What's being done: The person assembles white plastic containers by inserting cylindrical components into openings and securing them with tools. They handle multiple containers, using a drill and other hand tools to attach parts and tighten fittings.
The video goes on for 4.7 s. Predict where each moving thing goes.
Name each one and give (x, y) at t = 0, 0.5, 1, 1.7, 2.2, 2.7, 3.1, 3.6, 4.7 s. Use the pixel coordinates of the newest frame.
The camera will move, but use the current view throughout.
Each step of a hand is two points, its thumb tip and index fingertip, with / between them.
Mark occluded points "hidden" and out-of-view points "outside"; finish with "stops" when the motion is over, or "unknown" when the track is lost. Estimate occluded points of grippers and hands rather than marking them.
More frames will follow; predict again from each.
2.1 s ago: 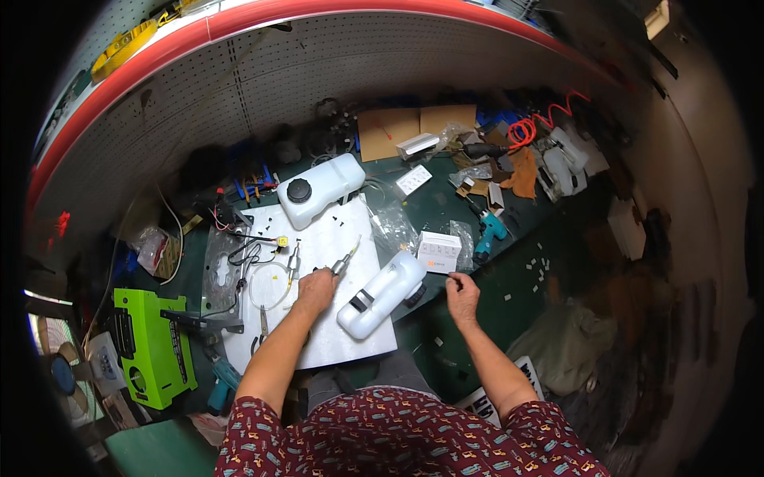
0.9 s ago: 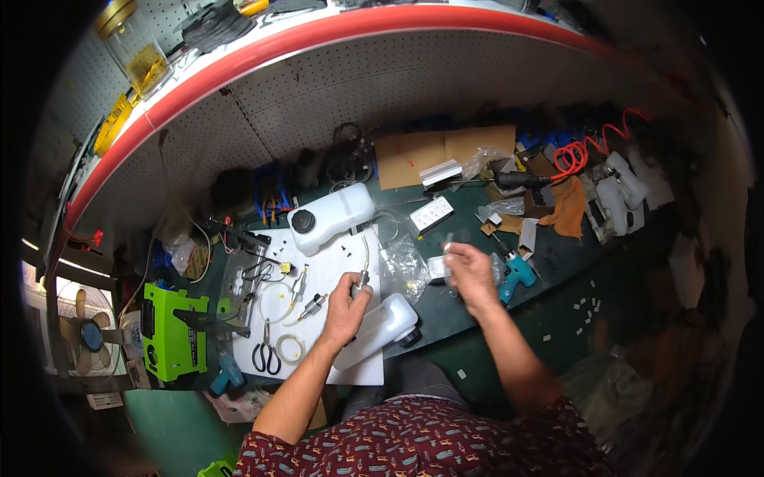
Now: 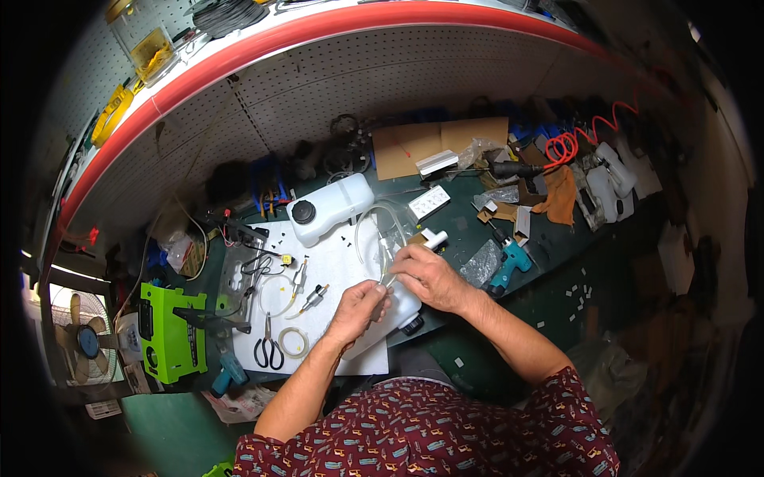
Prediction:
black-handled scissors: (267, 343) (267, 343) (267, 343) (267, 343) (271, 343) (293, 337) (314, 300) (323, 298) (305, 348)
small metal pump with short tube: (380, 290) (388, 285) (385, 293) (396, 300) (393, 292) (367, 306) (364, 311) (374, 307) (463, 243)
long curled clear tube: (380, 209) (388, 230) (390, 240) (399, 243) (390, 216) (358, 239) (340, 243) (349, 228) (322, 266)
left hand: (383, 286)/(389, 294) (395, 289)/(396, 290) (390, 294)/(391, 299) (397, 301)/(401, 293) (274, 362)/(271, 357) (303, 353)/(299, 329) (322, 326)/(322, 299) (326, 315)/(326, 307) (302, 342)/(300, 344)
right hand: (402, 277)/(396, 270) (396, 272)/(397, 261) (395, 275)/(391, 270) (402, 282)/(400, 280) (397, 267)/(396, 265) (364, 280)/(365, 280) (355, 288)/(358, 288) (364, 285)/(368, 285) (461, 226)/(461, 222)

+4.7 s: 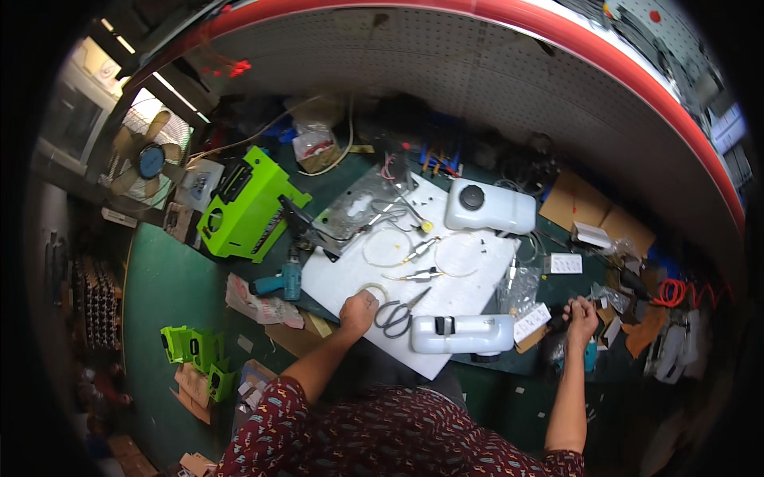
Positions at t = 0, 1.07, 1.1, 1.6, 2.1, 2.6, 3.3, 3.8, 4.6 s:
small clear bottle with black cap: hidden (348, 301) (353, 302) (364, 303) (361, 303) (359, 304) (346, 306) (311, 282) (308, 245)
small metal pump with short tube: (566, 316) hidden hidden hidden hidden hidden hidden hidden (555, 328)
short clear tube piece: hidden (390, 277) (390, 281) (391, 288) (391, 289) (387, 290) (375, 288) (383, 293) (419, 319)
left hand: (376, 301)/(371, 301) (350, 301)/(343, 281) (357, 308)/(351, 286) (370, 315)/(365, 293) (364, 313)/(360, 293) (360, 313)/(357, 293) (347, 316)/(344, 298) (325, 286)/(316, 272) (310, 267)/(304, 254)
right hand: (575, 302)/(576, 298) (409, 283)/(406, 279) (406, 284)/(403, 279) (399, 288)/(398, 282) (395, 288)/(396, 283) (392, 288)/(394, 282) (378, 289)/(380, 284) (390, 293)/(391, 290) (423, 325)/(415, 320)

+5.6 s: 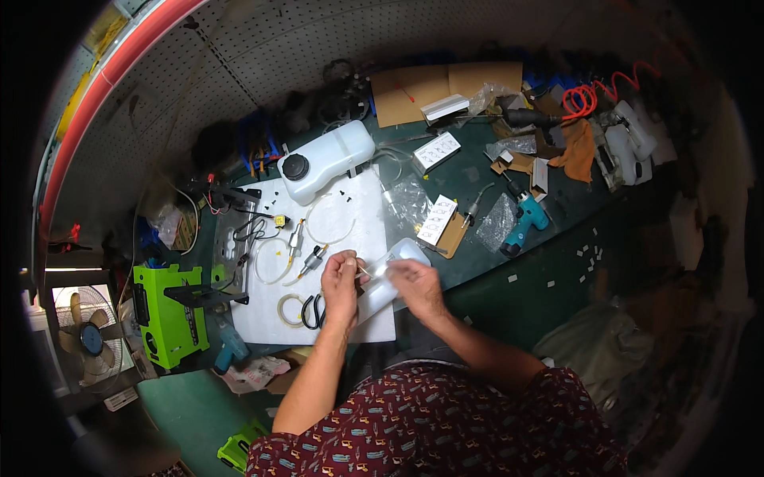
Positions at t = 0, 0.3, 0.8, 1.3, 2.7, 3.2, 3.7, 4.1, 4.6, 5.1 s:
small clear bottle with black cap: hidden hidden hidden hidden hidden hidden hidden hidden (226, 316) (283, 320)
short clear tube piece: (364, 271) (379, 259) (383, 262) (385, 263) (387, 269) (388, 270) hidden hidden hidden hidden
left hand: (356, 261)/(359, 257) (373, 266)/(371, 262) (378, 271)/(375, 271) (381, 268)/(380, 270) (383, 274)/(382, 277) (385, 276)/(385, 278) (320, 319)/(315, 309) (258, 335)/(250, 333) (229, 310)/(218, 314) (292, 321)/(279, 313)
right hand: (391, 273)/(390, 263) (396, 261)/(396, 236) (394, 265)/(390, 245) (394, 266)/(387, 254) (396, 270)/(387, 255) (396, 269)/(387, 256) (386, 276)/(376, 263) (386, 271)/(380, 266) stops

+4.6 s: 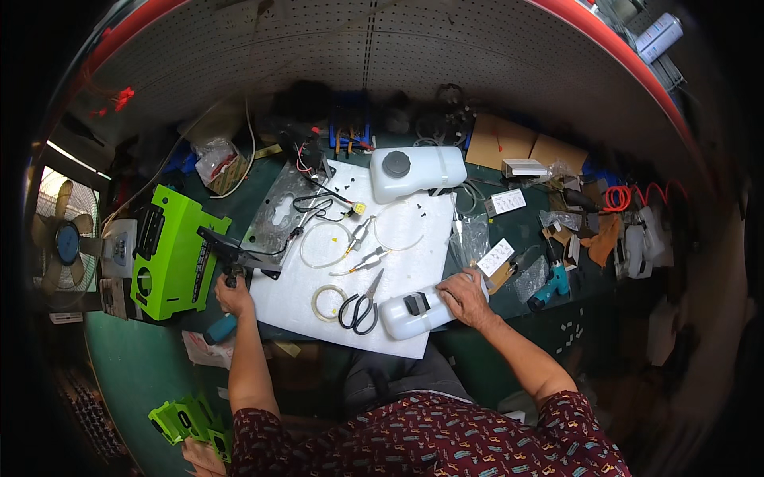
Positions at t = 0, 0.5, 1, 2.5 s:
small clear bottle with black cap: (232, 281) (325, 310) (399, 306) (404, 302)
left hand: (237, 277)/(223, 276) (335, 313)/(322, 300) (402, 315)/(396, 299) (403, 311)/(399, 295)

